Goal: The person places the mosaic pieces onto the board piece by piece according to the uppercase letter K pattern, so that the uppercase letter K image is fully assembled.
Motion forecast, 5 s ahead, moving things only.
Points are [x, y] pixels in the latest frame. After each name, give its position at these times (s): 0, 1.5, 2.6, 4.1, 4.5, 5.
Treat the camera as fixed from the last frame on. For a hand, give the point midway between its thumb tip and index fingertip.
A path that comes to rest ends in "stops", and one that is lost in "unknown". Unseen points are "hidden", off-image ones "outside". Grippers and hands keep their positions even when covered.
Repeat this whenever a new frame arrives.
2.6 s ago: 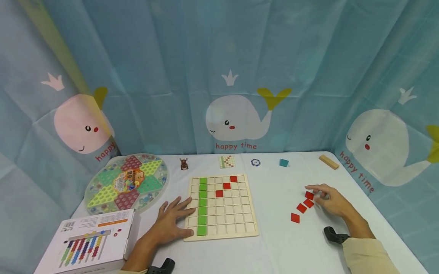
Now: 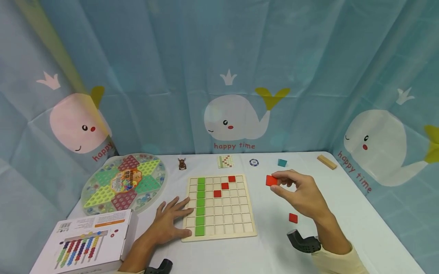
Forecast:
red square mosaic tile: [272, 180] [210, 201] stops
red square mosaic tile: [306, 203] [306, 203] [306, 203] [307, 203] [309, 199] [299, 191]
right hand: [268, 184] [205, 204] [236, 195] [305, 205] [305, 201] [297, 193]

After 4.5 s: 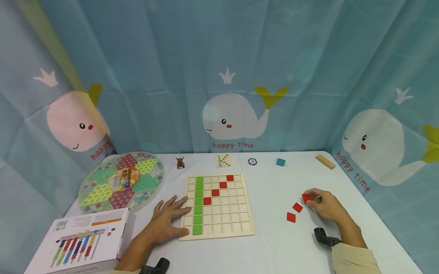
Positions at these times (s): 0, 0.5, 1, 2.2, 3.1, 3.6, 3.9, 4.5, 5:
red square mosaic tile: [307, 198] [297, 190] [280, 189] [219, 195] [216, 208] stops
right hand: [303, 201] [294, 192] [276, 192] [214, 197] [211, 211] [213, 205] [227, 197] [280, 193] [295, 205]

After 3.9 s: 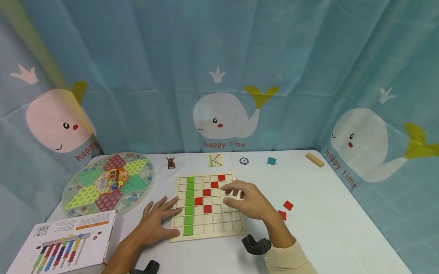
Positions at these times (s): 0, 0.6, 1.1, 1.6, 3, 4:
red square mosaic tile: [288, 205] [288, 205] [288, 205] [288, 203] [256, 194] [219, 216]
right hand: [218, 196] [271, 191] [286, 203] [287, 205] [254, 198] [215, 218]

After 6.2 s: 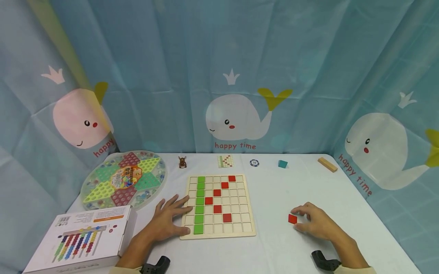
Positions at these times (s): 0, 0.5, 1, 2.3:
red square mosaic tile: [292, 219] [297, 211] [291, 203] [241, 218]
right hand: [289, 223] [294, 216] [288, 206] [237, 222]

